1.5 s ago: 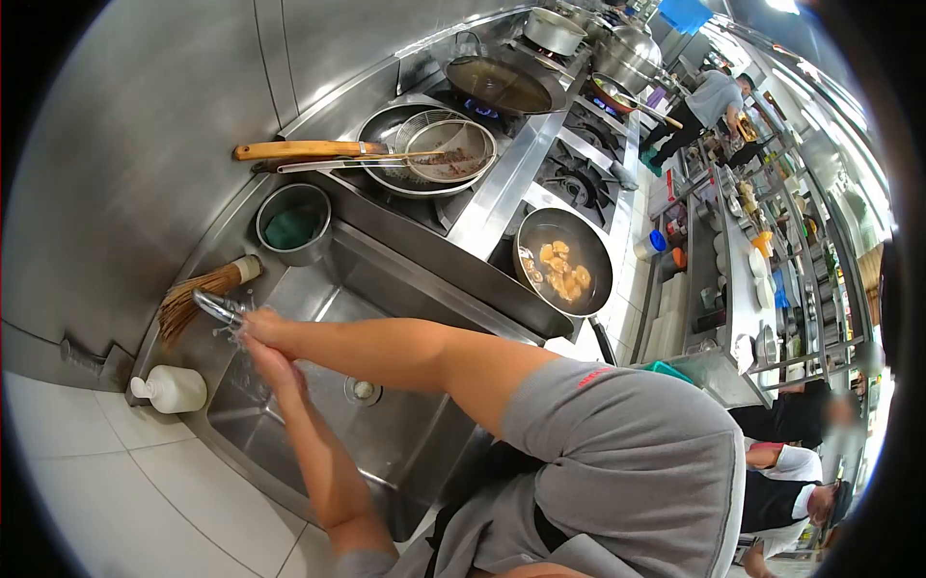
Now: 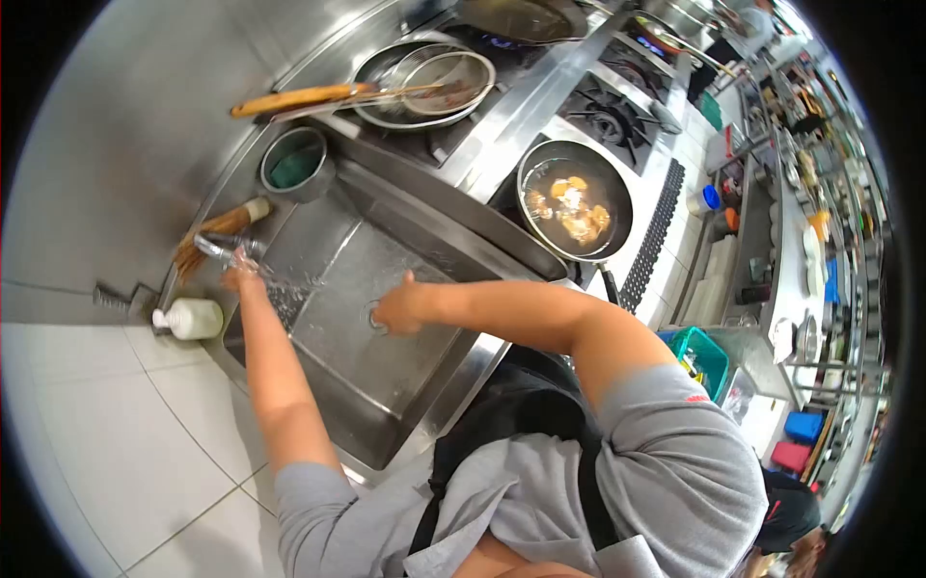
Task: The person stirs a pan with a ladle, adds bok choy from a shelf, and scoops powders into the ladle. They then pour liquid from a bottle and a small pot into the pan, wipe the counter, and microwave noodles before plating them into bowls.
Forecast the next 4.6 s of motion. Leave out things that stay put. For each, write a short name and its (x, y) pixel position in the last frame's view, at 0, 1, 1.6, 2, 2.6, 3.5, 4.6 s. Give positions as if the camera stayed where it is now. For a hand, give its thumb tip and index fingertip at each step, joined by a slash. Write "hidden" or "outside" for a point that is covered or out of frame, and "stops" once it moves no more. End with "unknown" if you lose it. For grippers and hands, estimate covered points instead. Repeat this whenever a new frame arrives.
left hand: (239, 238)/(240, 248) (420, 367)/(395, 368) (756, 142)/(755, 140) (741, 177)/(738, 173) (669, 139)/(667, 142) (708, 114)/(707, 117) (730, 119)/(727, 123)
right hand: (390, 328)/(381, 318) (747, 361)/(748, 358) (749, 296)/(748, 290) (774, 243)/(771, 242) (759, 131)/(755, 132) (736, 117)/(734, 121) (719, 95)/(718, 94)

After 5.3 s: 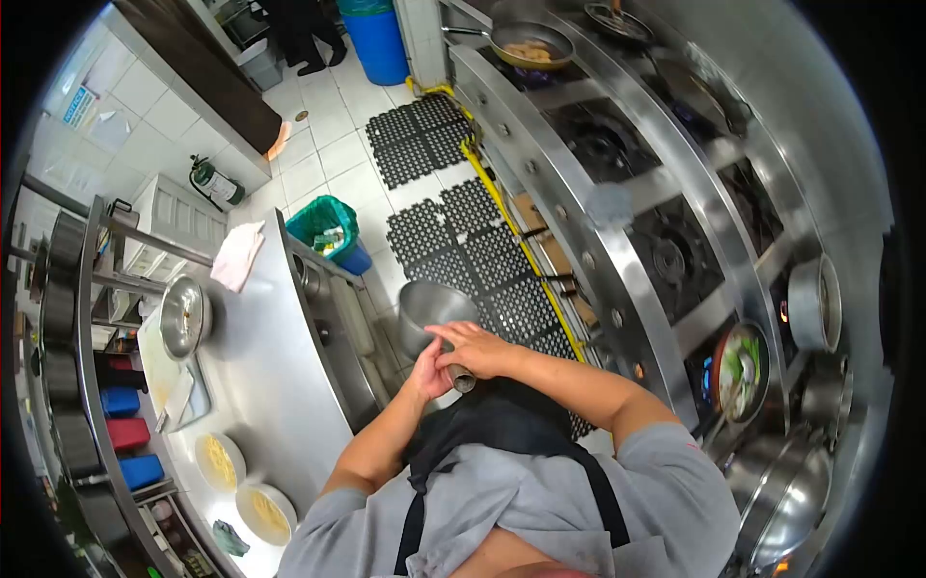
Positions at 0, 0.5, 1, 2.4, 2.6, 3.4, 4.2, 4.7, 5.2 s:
steel saucepan: (437, 319) (348, 131) (343, 29) (537, 35) (536, 36) (536, 36) (536, 36) hidden hidden
left hand: (440, 330)/(470, 338) (380, 157)/(381, 156) (358, 45)/(370, 53) outside outside outside (399, 94)/(404, 98) (420, 156)/(422, 161) (510, 244)/(507, 243)
right hand: (462, 362)/(440, 357) (383, 171)/(388, 171) (368, 36)/(370, 39) (525, 30)/(535, 35) outside (393, 109)/(395, 116) (281, 159)/(282, 161) (314, 205)/(313, 209) (348, 307)/(344, 302)

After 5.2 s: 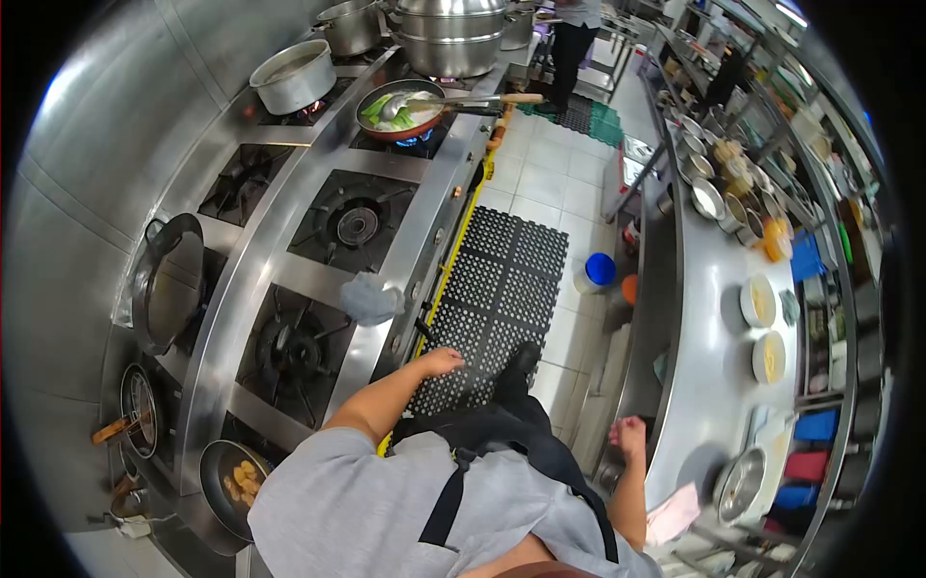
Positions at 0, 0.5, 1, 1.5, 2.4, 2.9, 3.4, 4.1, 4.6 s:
long steel ladle with wooden handle: (460, 100) (460, 100) (445, 91) (436, 65) (466, 63) (467, 64) (465, 73) (483, 57) (484, 55)
green bok choy leaves: (385, 111) (385, 111) (385, 111) (385, 111) (402, 103) (395, 103) (395, 111) (410, 97) (406, 93)
left hand: (463, 359)/(459, 364) (432, 353)/(432, 358) (455, 295)/(459, 299) (546, 276)/(549, 281) (548, 297)/(549, 303) (538, 289)/(539, 295) (545, 292)/(547, 297) stops
right hand: (620, 413)/(619, 420) (556, 122)/(556, 111) (496, 88)/(490, 81) (481, 58)/(476, 56) (493, 55)/(494, 60) (485, 54)/(484, 63) (479, 61)/(480, 69) (503, 43)/(502, 52) (504, 41)/(501, 51)

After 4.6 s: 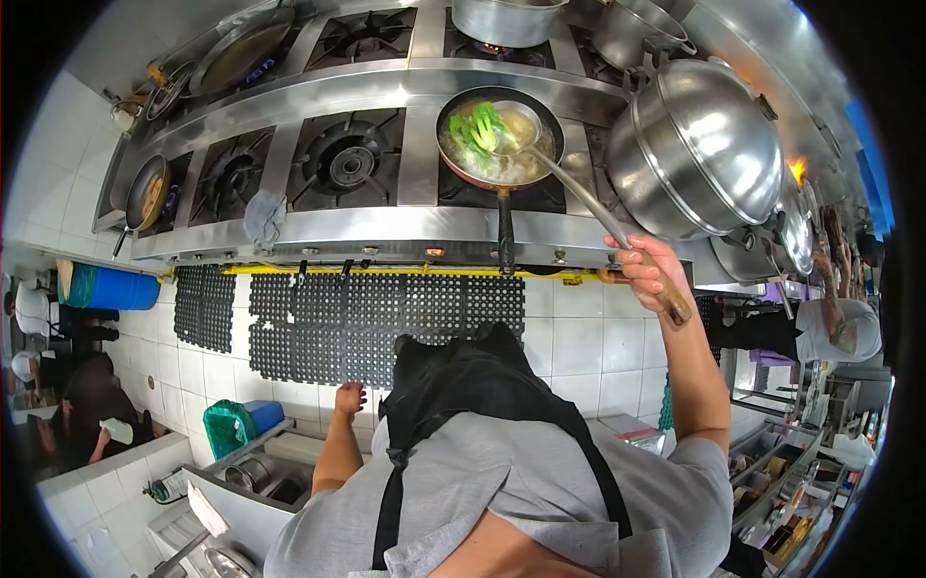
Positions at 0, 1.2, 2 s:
long steel ladle with wooden handle: (595, 208) (540, 240) (549, 238)
green bok choy leaves: (480, 129) (461, 156) (464, 158)
right hand: (635, 232)/(611, 234) (564, 304)/(558, 295) (579, 300)/(570, 292)

